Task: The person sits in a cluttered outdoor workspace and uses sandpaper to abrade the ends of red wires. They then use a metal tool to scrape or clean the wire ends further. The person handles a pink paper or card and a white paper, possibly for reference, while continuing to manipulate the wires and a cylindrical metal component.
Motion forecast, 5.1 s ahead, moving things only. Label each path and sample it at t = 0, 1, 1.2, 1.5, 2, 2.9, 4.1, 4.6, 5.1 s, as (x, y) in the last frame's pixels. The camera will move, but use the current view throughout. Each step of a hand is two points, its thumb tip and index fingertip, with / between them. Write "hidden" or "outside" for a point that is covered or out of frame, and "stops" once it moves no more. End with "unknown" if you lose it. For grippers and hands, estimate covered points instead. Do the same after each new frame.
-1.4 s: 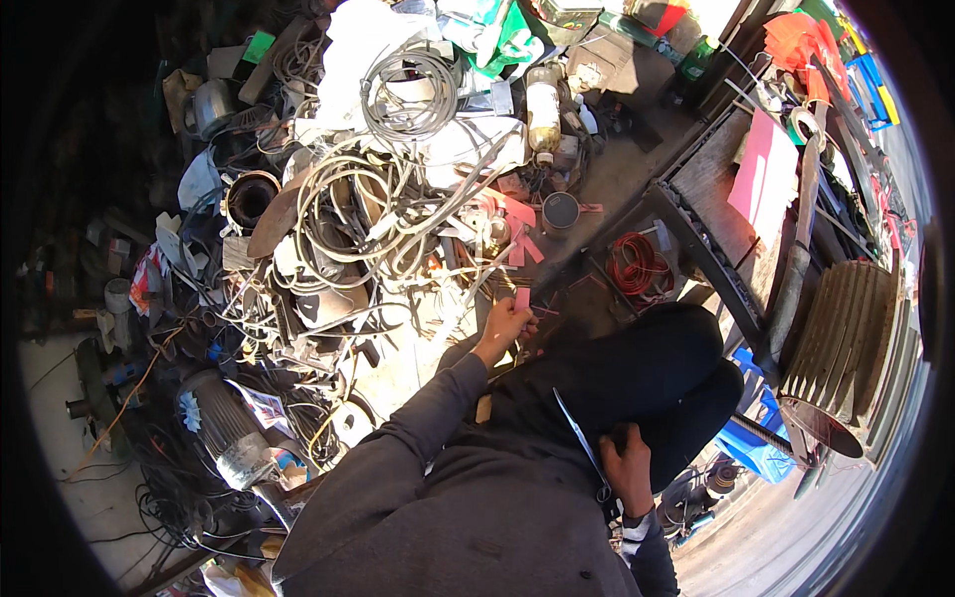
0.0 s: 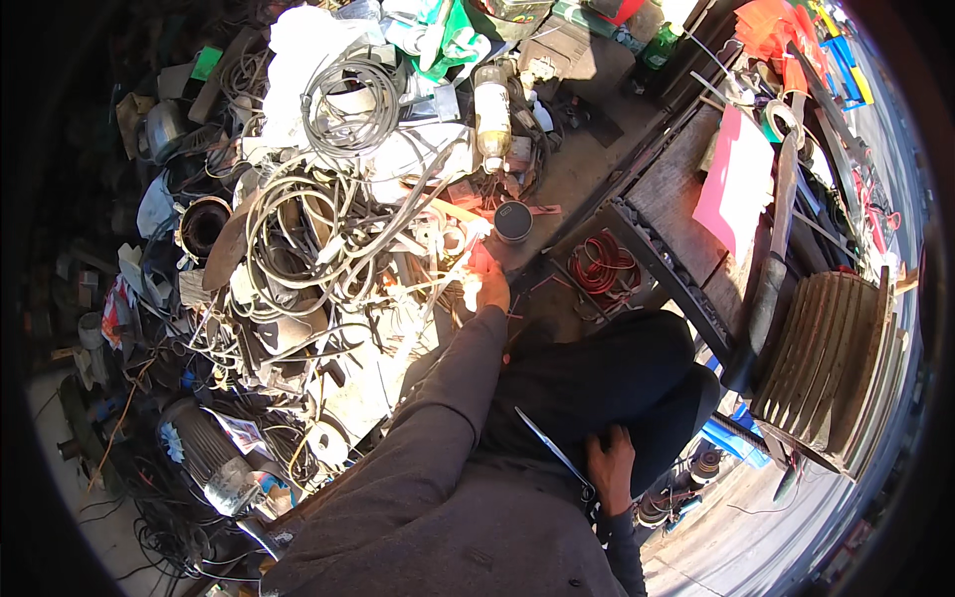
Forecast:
small pink paper strip: (480, 258) (473, 253) (469, 251) (469, 253) (520, 311) (553, 352) (561, 343) (557, 345) (583, 350)
white paper strip: hidden hidden hidden hidden hidden hidden hidden (520, 128) (543, 279)
left hand: (497, 263)/(491, 271) (486, 266)/(482, 268) (477, 270)/(477, 273) (473, 271)/(465, 274) (528, 312)/(541, 308) (535, 243)/(541, 236) (539, 139)/(536, 134) (505, 129)/(502, 128) (529, 294)/(527, 294)
right hand: (595, 436)/(602, 434) (596, 435)/(600, 432) (595, 436)/(599, 433) (595, 434)/(600, 431) (580, 406)/(584, 403) (545, 365)/(554, 352) (549, 365)/(550, 351) (552, 362)/(569, 334) (578, 365)/(569, 361)

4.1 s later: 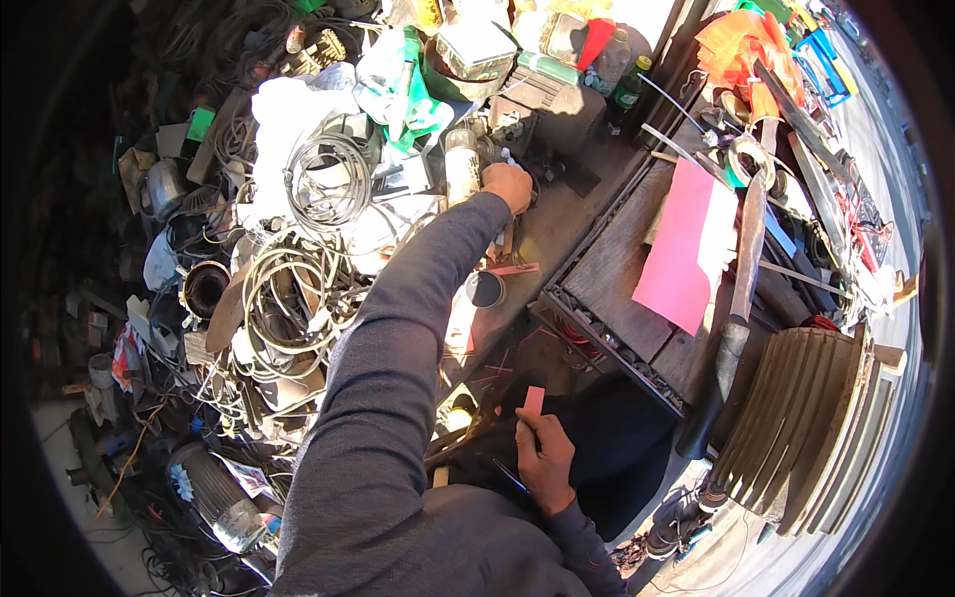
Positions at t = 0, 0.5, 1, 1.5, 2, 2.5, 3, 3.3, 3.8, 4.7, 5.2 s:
small pink paper strip: (533, 404) (529, 407) (547, 415) (563, 422) (571, 430) (569, 430) (566, 427) stops
white paper strip: hidden (485, 195) (507, 349) (563, 406) (575, 420) (573, 420) (568, 416) stops
left hand: (514, 196)/(512, 191) (470, 199)/(469, 196) (494, 364)/(494, 363) (545, 429)/(545, 425) (572, 428)/(563, 431) (569, 431)/(560, 432) (565, 426)/(554, 430) (565, 422)/(563, 424) (575, 408)/(594, 407) stops
right hand: (522, 426)/(522, 413) (525, 423)/(539, 397) (541, 430)/(534, 425) (559, 438)/(556, 432) (579, 452)/(563, 455) (566, 451)/(556, 457) (566, 451)/(554, 456) (566, 450)/(554, 454) (559, 448)/(548, 450) (550, 449)/(543, 453) (549, 449)/(542, 451)

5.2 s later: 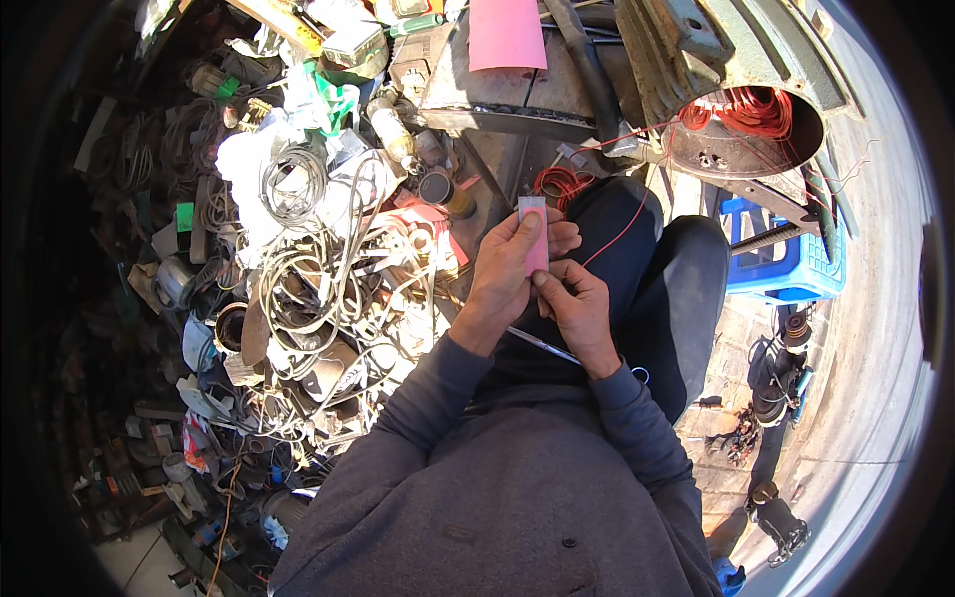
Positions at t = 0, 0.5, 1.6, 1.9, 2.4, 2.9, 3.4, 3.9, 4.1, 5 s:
long metal scissors: (557, 351) (567, 357) (580, 337) (567, 340) (568, 335) (570, 335) (571, 335) (568, 336) (569, 334) (580, 310)
small pink paper strip: (536, 242) (514, 245) (460, 248) (489, 261) (501, 268) (503, 269) (506, 269) (508, 279) (512, 278) (497, 64)
white paper strip: (533, 231) (511, 231) (464, 243) (491, 258) (503, 265) (506, 266) (509, 266) (511, 275) (508, 282) (495, 55)
left hand: (531, 213)/(553, 212) (512, 215)/(532, 224) (463, 245)/(473, 262) (491, 261)/(499, 279) (505, 267)/(512, 287) (509, 268)/(515, 287) (514, 267)/(516, 288) (515, 279)/(518, 302) (514, 279)/(519, 300) (526, 70)/(507, 58)
right hand: (539, 276)/(535, 283) (600, 375)/(597, 359) (597, 416)/(608, 386) (586, 418)/(595, 387) (586, 412)/(595, 386) (588, 409)/(598, 386) (588, 408)/(600, 388) (587, 406)/(596, 388) (587, 403)/(593, 388) (582, 373)/(588, 366)

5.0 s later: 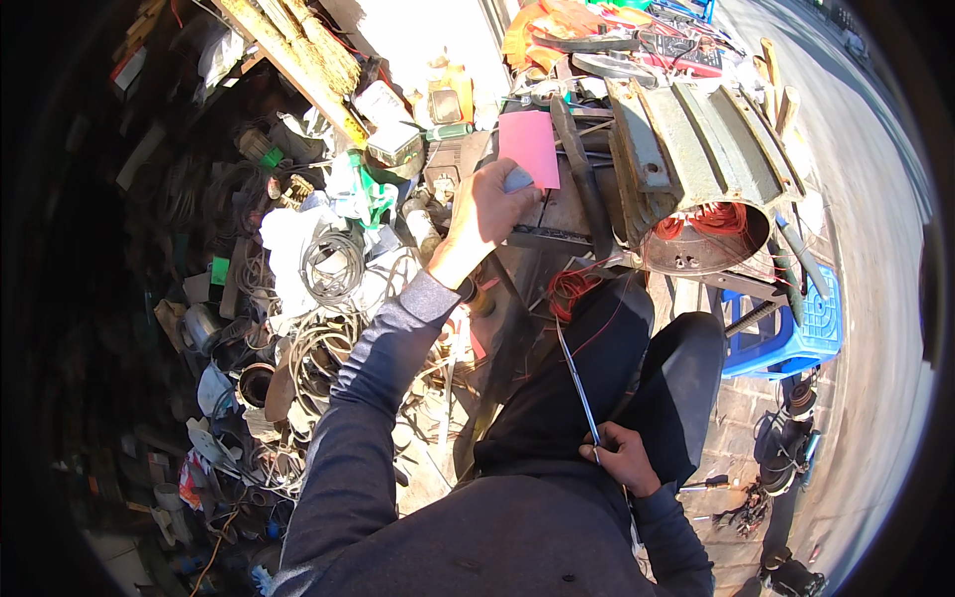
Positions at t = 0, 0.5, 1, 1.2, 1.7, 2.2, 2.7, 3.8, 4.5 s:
long metal scissors: (582, 396) (581, 393) (580, 388) (573, 382) (526, 174) (535, 150) (531, 143) hidden hidden
small pink paper strip: (518, 185) (520, 208) (520, 208) (520, 208) (520, 208) (520, 208) (520, 208) hidden hidden
white paper strip: (516, 179) (477, 162) (451, 196) (454, 215) (459, 266) (466, 293) (481, 306) hidden (715, 427)
long knife with dark handle: (577, 161) (577, 161) (577, 161) (577, 161) (577, 161) (577, 161) (570, 142) (730, 443) (751, 467)
left hand: (540, 193)/(526, 181) (477, 149)/(488, 158) (446, 193)/(461, 204) (455, 220)/(466, 219) (454, 267)/(473, 274) (465, 296)/(479, 283) (480, 309)/(493, 300) (665, 386)/(677, 374) (742, 460)/(744, 447)
right hand: (583, 451)/(590, 445) (582, 451)/(589, 445) (585, 456)/(593, 446) (575, 453)/(585, 439) (531, 229)/(553, 208) (559, 181)/(567, 174) (560, 176)/(563, 173) (653, 433)/(672, 441) (736, 463)/(731, 458)

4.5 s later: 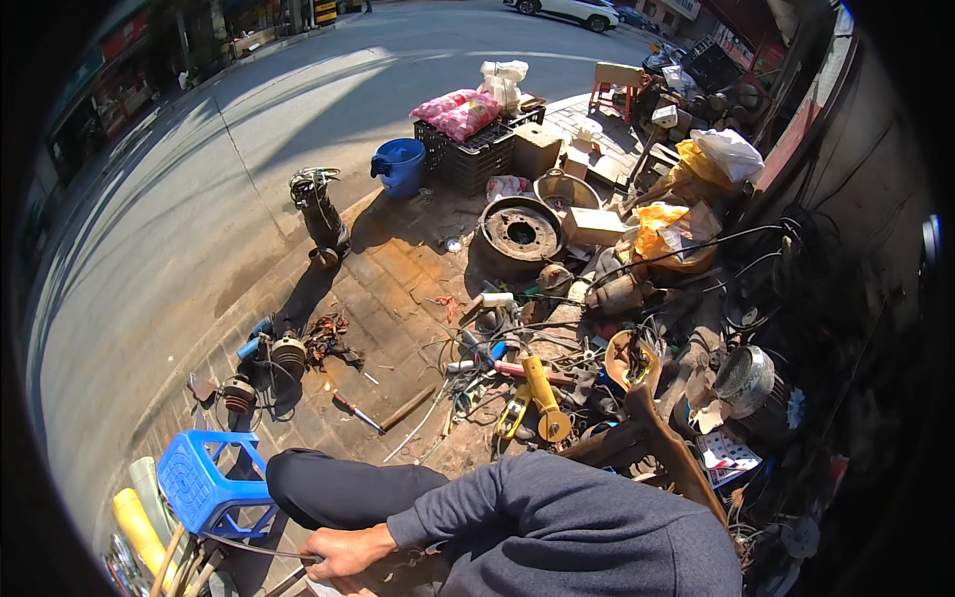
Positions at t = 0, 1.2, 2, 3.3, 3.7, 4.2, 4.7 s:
white paper strip: (324, 590) (306, 589) outside outside outside outside outside
long knife with dark handle: (298, 555) (310, 588) (317, 587) outside (322, 584) outside outside
left hand: (306, 550)/(299, 531) outside/(298, 579) outside/(311, 590) outside outside stops
right hand: (313, 574)/(316, 565) (322, 586)/(341, 583) (322, 581)/(348, 576) outside (324, 585)/(355, 584) outside/(359, 594) outside/(367, 596)

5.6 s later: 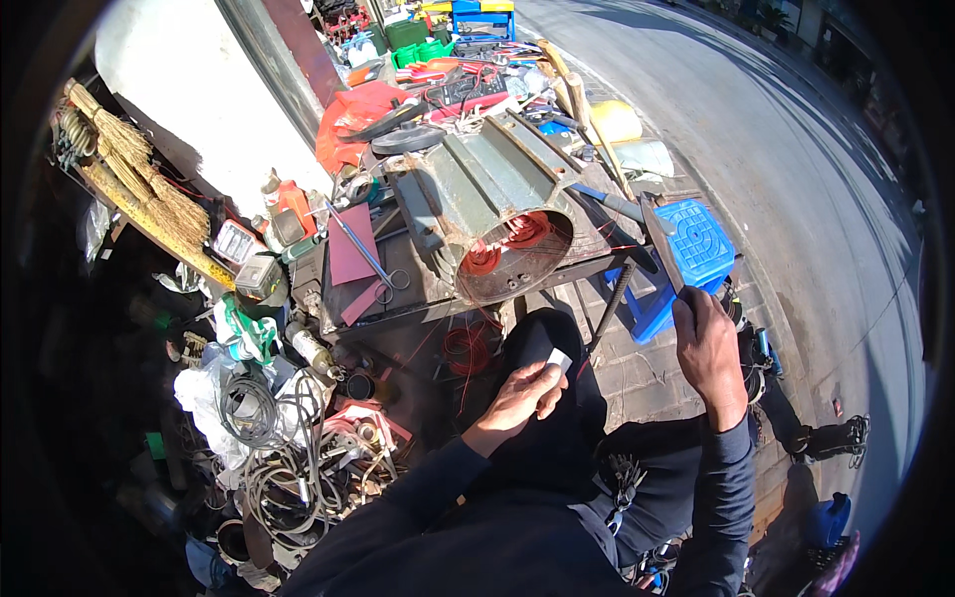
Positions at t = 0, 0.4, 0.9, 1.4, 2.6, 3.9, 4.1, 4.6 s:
long metal scissors: (369, 255) (369, 255) (369, 255) (366, 253) (492, 424) (572, 416) (491, 415) (563, 418)
white paper strip: (555, 367) (524, 374) (492, 382) (440, 393) (417, 404) (510, 447) (508, 451) (516, 452)
long knife with dark handle: (679, 288) (611, 190) (614, 212) stops
left hand: (557, 368)/(564, 385) (522, 362)/(538, 378) (489, 373)/(501, 374) (437, 397)/(446, 399) (421, 418)/(425, 417) (506, 461)/(509, 460) stops
right hand: (681, 308)/(687, 295) (606, 202)/(611, 196) (650, 199)/(650, 194) (401, 316)/(400, 306) (523, 472)/(527, 456) (538, 500)/(568, 480) (516, 500)/(540, 479) (526, 485)/(535, 478)

